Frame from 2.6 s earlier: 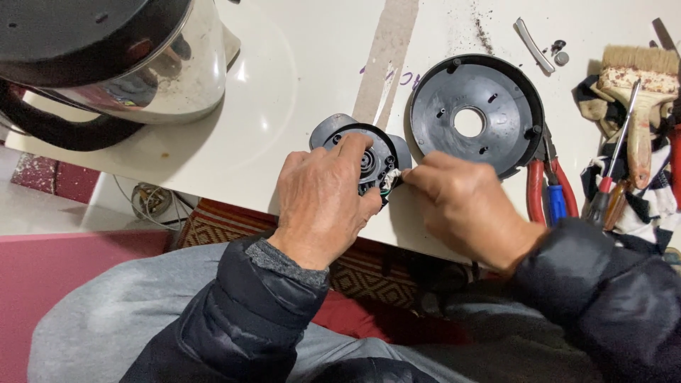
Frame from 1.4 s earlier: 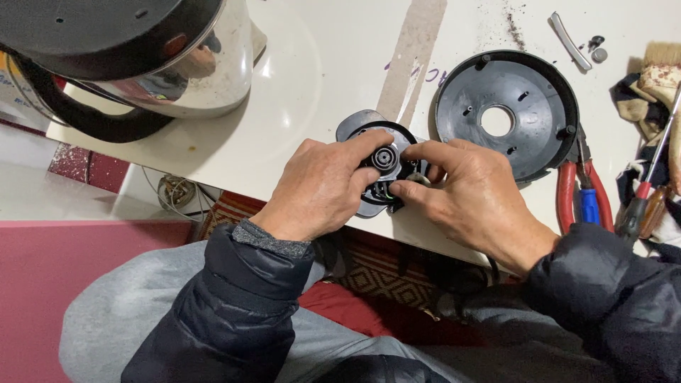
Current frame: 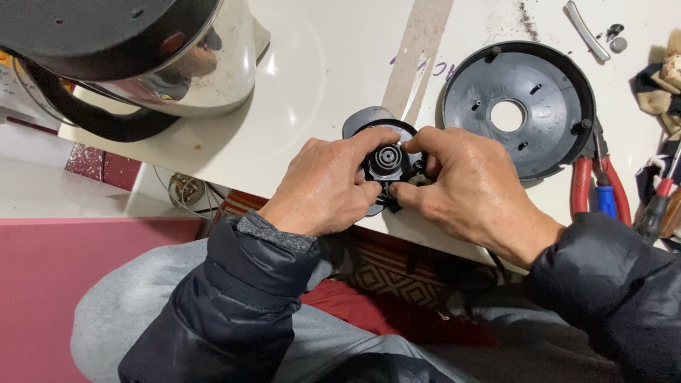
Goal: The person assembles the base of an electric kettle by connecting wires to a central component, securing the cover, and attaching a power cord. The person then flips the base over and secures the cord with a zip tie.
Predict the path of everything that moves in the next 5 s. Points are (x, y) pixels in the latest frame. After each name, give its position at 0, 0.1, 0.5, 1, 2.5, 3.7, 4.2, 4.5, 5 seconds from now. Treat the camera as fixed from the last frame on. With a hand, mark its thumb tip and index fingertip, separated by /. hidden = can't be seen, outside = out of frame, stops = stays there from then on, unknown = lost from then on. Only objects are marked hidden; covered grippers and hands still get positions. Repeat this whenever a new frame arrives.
left hand: (371, 183)/(397, 137) (372, 185)/(396, 138) (369, 182)/(396, 135) (369, 188)/(387, 131) (367, 184)/(399, 136) (378, 169)/(392, 124) (383, 180)/(408, 131) (379, 188)/(408, 131) (380, 184)/(394, 135)
right hand: (399, 189)/(406, 160) (399, 187)/(405, 158) (399, 181)/(403, 153) (390, 173)/(389, 136) (394, 172)/(409, 156) (396, 173)/(396, 142) (403, 188)/(397, 151) (405, 187)/(399, 145) (411, 184)/(418, 172)

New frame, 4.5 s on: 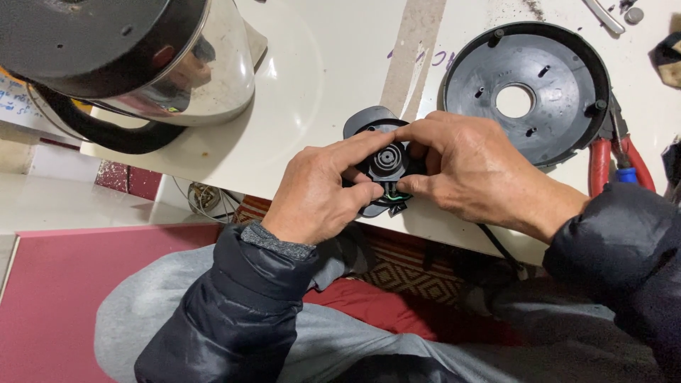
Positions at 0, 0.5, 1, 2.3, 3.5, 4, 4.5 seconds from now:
left hand: (373, 190)/(398, 132) (375, 186)/(385, 136) (374, 180)/(378, 134) (367, 181)/(377, 135) (361, 175)/(376, 132) (372, 211)/(379, 137) (380, 211)/(377, 133)
right hand: (402, 187)/(393, 145) (407, 185)/(414, 172) (422, 193)/(400, 181) (412, 201)/(399, 180) (427, 187)/(402, 178) (403, 178)/(396, 139) (390, 175)/(385, 142)

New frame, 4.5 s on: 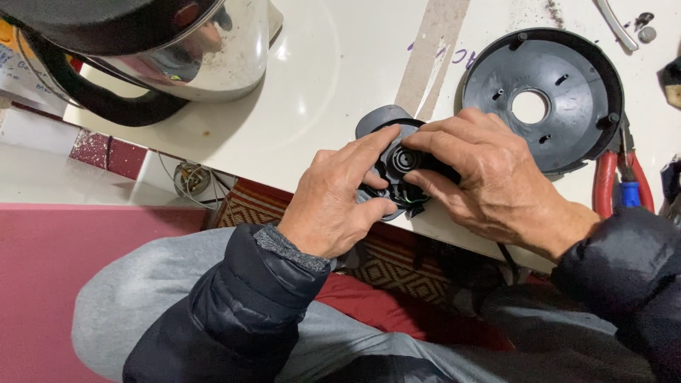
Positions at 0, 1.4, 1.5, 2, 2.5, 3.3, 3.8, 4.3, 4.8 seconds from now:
left hand: (392, 209)/(398, 130) (394, 203)/(391, 123) (394, 202)/(392, 122) (396, 201)/(396, 128) (396, 201)/(396, 129) (407, 181)/(411, 133) (412, 182)/(412, 142) (411, 178)/(408, 132) (411, 181)/(397, 124)
right hand: (409, 174)/(407, 139) (405, 168)/(409, 138) (407, 169)/(410, 139) (408, 167)/(411, 134) (417, 172)/(423, 129) (419, 179)/(419, 139) (593, 190)/(544, 144) (555, 194)/(548, 147) (580, 181)/(549, 151)

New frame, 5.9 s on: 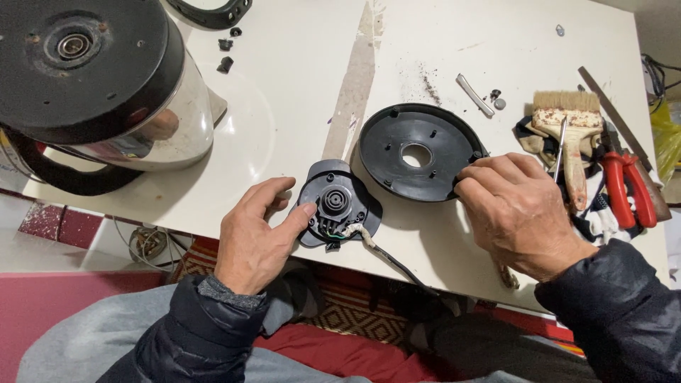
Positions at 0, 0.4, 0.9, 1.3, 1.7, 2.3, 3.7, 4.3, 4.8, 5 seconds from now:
black kettle base plate with wired connector: (336, 204) (336, 205) (336, 202) (347, 212) stops
round black cover with center hole: (420, 152) (416, 154) (457, 104) (419, 136) (380, 164) (388, 160) (373, 117) (368, 136) (357, 149) (354, 155)
left hand: (309, 208)/(293, 182) (309, 209)/(294, 181) (306, 205)/(293, 180) (291, 187)/(286, 173) (313, 182)/(315, 169) (321, 201)/(320, 168) (330, 152)/(321, 140) (322, 158)/(317, 161) (319, 173)/(317, 172) (318, 176)/(317, 174)
right hand: (469, 184)/(464, 193) (477, 182)/(461, 192) (503, 156)/(512, 138) (492, 160)/(486, 150) (460, 173)/(447, 163) (456, 180)/(445, 150) (430, 132)/(424, 113) (427, 145)/(415, 119) (417, 159)/(409, 135) (411, 166)/(404, 140)

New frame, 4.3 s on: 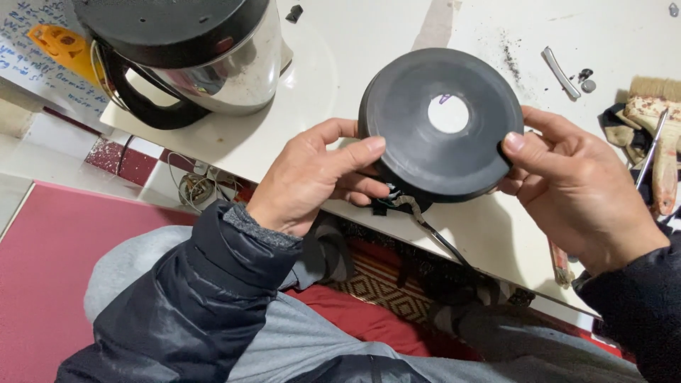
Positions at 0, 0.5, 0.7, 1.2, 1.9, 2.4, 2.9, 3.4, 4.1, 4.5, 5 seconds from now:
round black cover with center hole: (442, 124) (426, 136) (421, 141) (415, 151) (412, 158) (401, 165) (398, 167) (392, 166) (394, 162) (402, 160) (400, 149)
left hand: (384, 143)/(375, 144) (376, 158)/(371, 155) (373, 160)/(370, 158) (371, 165)/(361, 147) (367, 168)/(357, 160) (355, 177)/(343, 164) (354, 185)/(343, 168) (336, 173)/(343, 172) (354, 190)/(340, 169) (358, 186)/(348, 161) (351, 118)/(354, 90)
right hand: (505, 142)/(492, 110) (485, 156)/(479, 127) (476, 163)/(471, 132) (463, 172)/(454, 153) (459, 178)/(470, 151) (446, 191)/(458, 158) (445, 195)/(458, 157) (411, 234)/(409, 164) (460, 166)/(453, 137) (475, 147)/(470, 129) (475, 147)/(456, 138)

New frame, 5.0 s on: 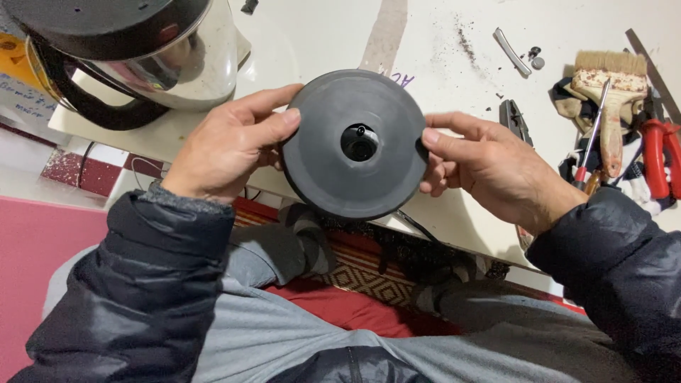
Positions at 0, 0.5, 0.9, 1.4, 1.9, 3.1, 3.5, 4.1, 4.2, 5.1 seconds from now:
round black cover with center hole: (354, 145) (358, 137) (363, 157) (369, 130) (371, 120) (347, 152) (350, 142) (358, 147) (358, 150) (357, 154)
left hand: (300, 117)/(305, 88) (308, 114)/(304, 94) (306, 131)/(309, 115) (296, 91)/(336, 111) (258, 46)/(306, 119) (312, 167)/(322, 166) (307, 160)/(307, 148) (318, 154)/(311, 143) (319, 155)/(311, 147) (321, 160)/(302, 155)
right hand: (425, 138)/(409, 130) (414, 146)/(422, 167) (419, 156)/(422, 158) (432, 118)/(411, 123) (428, 110)/(439, 141) (409, 155)/(408, 156) (408, 150)/(412, 153) (413, 149)/(411, 151) (413, 149)/(409, 151) (382, 177)/(397, 124)

